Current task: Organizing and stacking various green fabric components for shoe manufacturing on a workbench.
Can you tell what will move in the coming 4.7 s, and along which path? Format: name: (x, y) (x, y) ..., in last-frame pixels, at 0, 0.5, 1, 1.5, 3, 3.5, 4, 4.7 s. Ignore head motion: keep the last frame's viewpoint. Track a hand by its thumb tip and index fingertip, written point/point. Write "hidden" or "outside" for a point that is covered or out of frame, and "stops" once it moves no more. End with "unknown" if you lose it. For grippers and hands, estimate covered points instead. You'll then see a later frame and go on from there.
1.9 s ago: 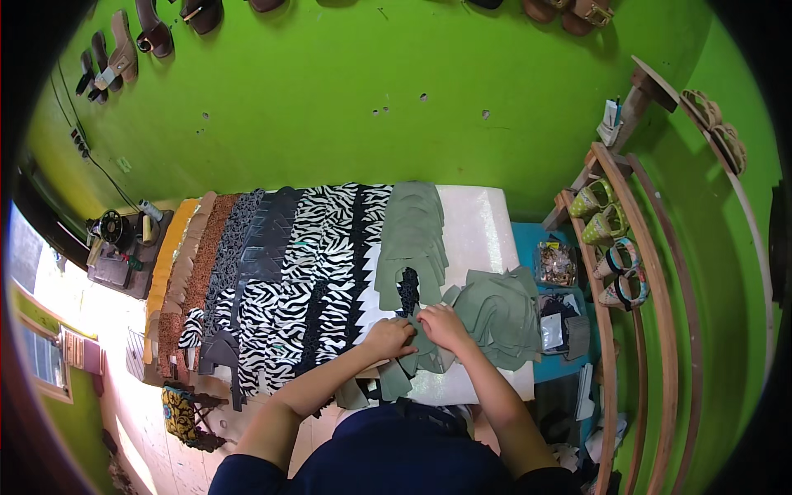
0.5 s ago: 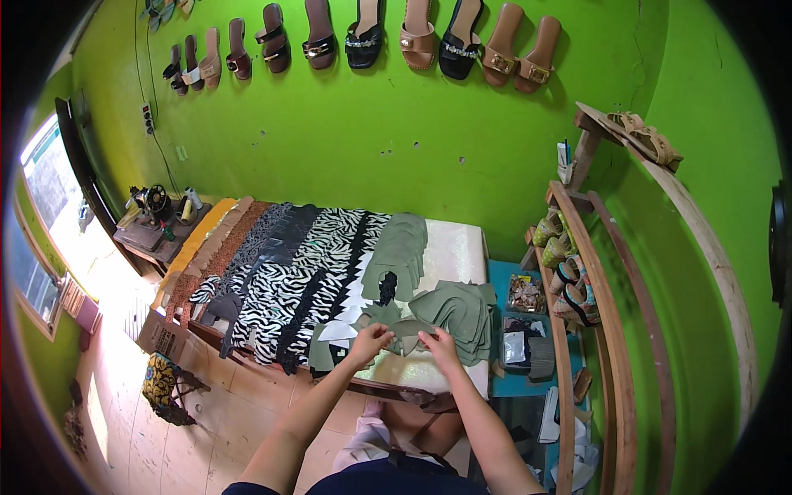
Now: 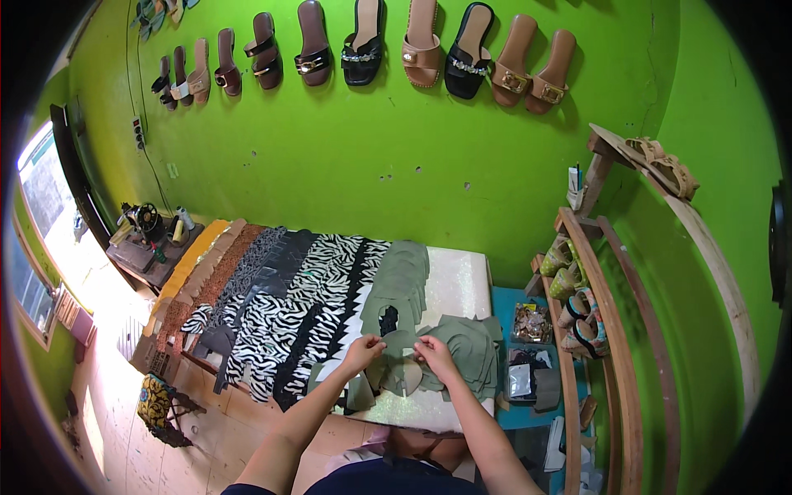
green U-shaped fabric piece: (397, 343) (394, 306) (391, 304) (389, 309) (387, 306) stops
left hand: (385, 345)/(383, 345) (380, 309)/(375, 308) (377, 309)/(372, 307) (379, 316)/(372, 308) (378, 317)/(369, 301) (379, 317)/(371, 302) (379, 314)/(373, 298) (380, 307)/(374, 307)
right hand: (416, 344)/(415, 340) (410, 311)/(413, 310) (405, 309)/(409, 309) (406, 314)/(409, 312) (400, 315)/(415, 300) (409, 313)/(421, 299) (403, 317)/(405, 311) (408, 313)/(411, 309)

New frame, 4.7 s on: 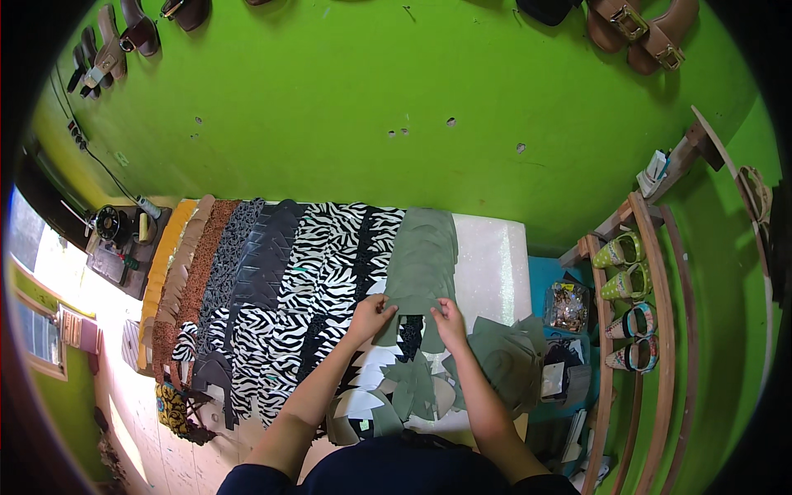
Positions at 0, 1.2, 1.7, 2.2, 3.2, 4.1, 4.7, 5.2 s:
green U-shaped fabric piece: hidden (489, 341) (488, 361) (485, 394) (477, 397) (426, 387) (413, 310) (411, 303)
left hand: (396, 309)/(389, 306) (440, 348)/(438, 341) (451, 379)/(449, 371) (478, 396)/(477, 397) (455, 399)/(452, 403) (411, 391)/(416, 391) (388, 315)/(386, 319) (389, 326)/(388, 314)
right hand: (431, 308)/(433, 300) (506, 346)/(510, 335) (508, 365)/(508, 360) (505, 390)/(507, 381) (505, 396)/(502, 394) (439, 393)/(442, 366) (437, 315)/(436, 311) (428, 336)/(424, 328)

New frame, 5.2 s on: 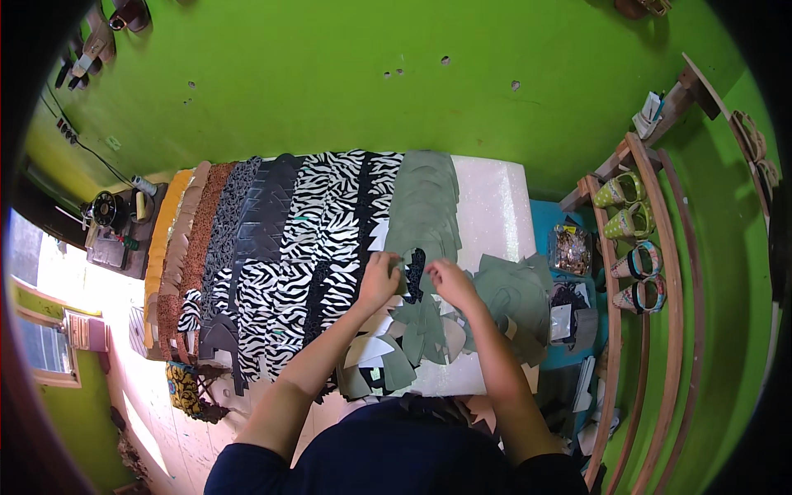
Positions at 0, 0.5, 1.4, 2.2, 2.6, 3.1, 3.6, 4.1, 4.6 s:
green U-shaped fabric piece: hidden (424, 309) (418, 284) (415, 251) stops
small bunch of green fabric pieces: (424, 329) (424, 329) (424, 329) (424, 329) (424, 329) (424, 329) (428, 321) (449, 322) (458, 359)
left hand: (395, 269)/(394, 257) (421, 302)/(421, 294) (402, 289)/(399, 289) (402, 256)/(391, 257) (400, 259)/(386, 250) (396, 298)/(395, 290) (401, 330)/(400, 322) (412, 351)/(412, 343) (418, 384)/(419, 375)
right hand: (436, 278)/(431, 270) (433, 306)/(428, 302) (431, 285)/(436, 278) (429, 256)/(440, 255) (433, 255)/(442, 251) (422, 316)/(432, 288) (433, 329)/(436, 307) (455, 330)/(462, 308) (456, 366)/(457, 345)

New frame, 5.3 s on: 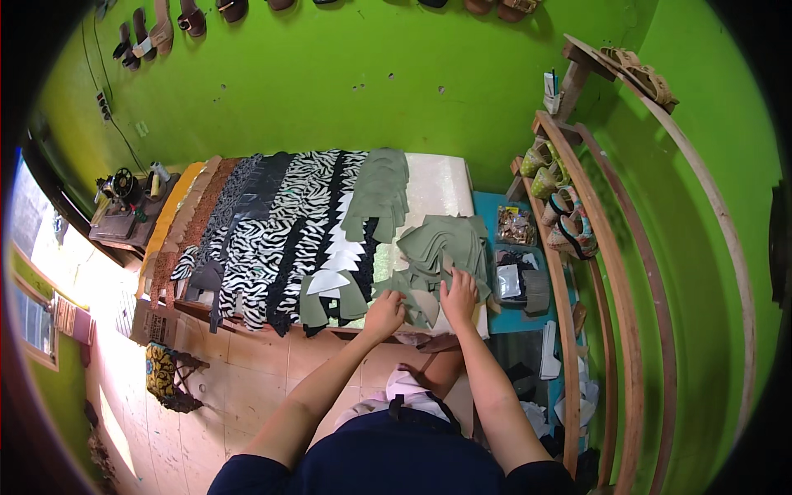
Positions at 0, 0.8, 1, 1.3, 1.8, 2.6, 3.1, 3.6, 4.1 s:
green U-shaped fabric piece: (436, 266) (404, 255) (392, 254) (373, 237) (373, 220) (369, 213) stops
left hand: (401, 306)/(402, 298) (406, 252)/(399, 230) (383, 253)/(382, 251) (355, 240)/(354, 242) (358, 225)/(355, 227) (369, 245)/(369, 227) (368, 251)/(369, 234) (393, 296)/(397, 281) (410, 315)/(408, 300)
right hand: (443, 283)/(452, 270) (414, 253)/(411, 257) (401, 266)/(393, 261) (394, 242)/(392, 241) (395, 231)/(399, 231) unknown

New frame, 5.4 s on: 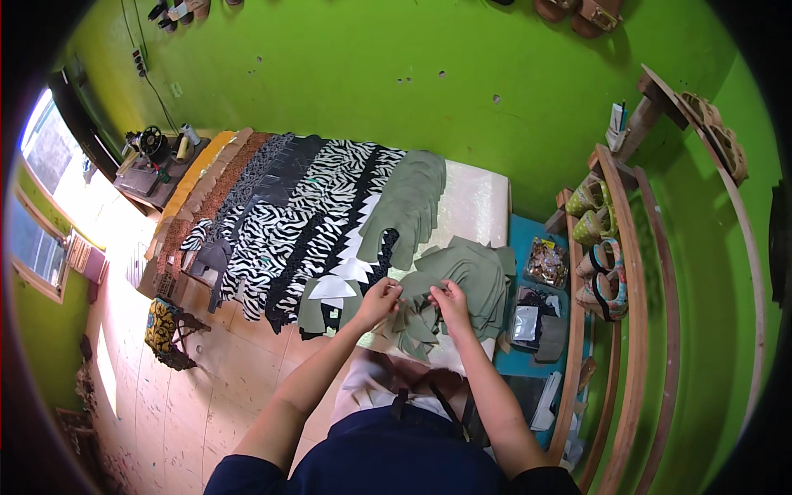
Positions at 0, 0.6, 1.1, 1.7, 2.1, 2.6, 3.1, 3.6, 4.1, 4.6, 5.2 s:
green U-shaped fabric piece: (417, 286) (395, 238) (394, 233) (392, 236) (392, 237) (391, 229) stops
green U-shaped fabric piece: hidden hidden hidden hidden hidden hidden hidden hidden (458, 268) (457, 271) (439, 267)
left hand: (401, 287)/(401, 289) (380, 241)/(380, 241) (379, 234)/(373, 238) (376, 238)/(370, 240) (376, 243)/(372, 238) (382, 262)/(387, 244) (380, 262)/(383, 243) (398, 262)/(402, 239) (439, 285)/(431, 261) (437, 277)/(427, 267) (420, 285)/(423, 278)
right hand: (433, 286)/(433, 283) (413, 246)/(417, 243) (411, 244)/(419, 247) (407, 247)/(415, 252) (409, 247)/(420, 246) (384, 262)/(402, 238) (379, 260)/(408, 242) (415, 261)/(414, 244) (470, 297)/(487, 280) (475, 294)/(480, 293) (454, 279)/(461, 260)

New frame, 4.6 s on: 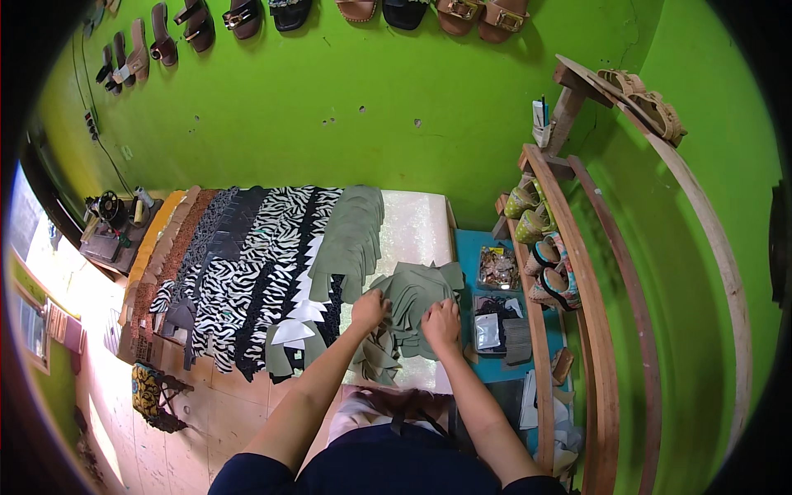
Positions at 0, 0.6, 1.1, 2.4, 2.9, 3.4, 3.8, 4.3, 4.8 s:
green U-shaped fabric piece: (408, 295) (388, 295) (366, 301) (340, 269) (344, 275) (337, 271) stops
left hand: (390, 304)/(379, 296) (371, 314)/(372, 308) (357, 333)/(351, 320) (324, 284)/(326, 288) (324, 290)/(326, 296) (321, 294)/(315, 280) (334, 303)/(332, 281) (351, 330)/(355, 316) (372, 369)/(369, 352)
right hand: (429, 313)/(434, 311) (405, 303)/(408, 283) (383, 305)/(384, 295) (362, 273)/(361, 268) (362, 278)/(359, 276) (363, 277)/(362, 267) (338, 293)/(347, 273) (366, 307)/(360, 301) (380, 358)/(384, 346)

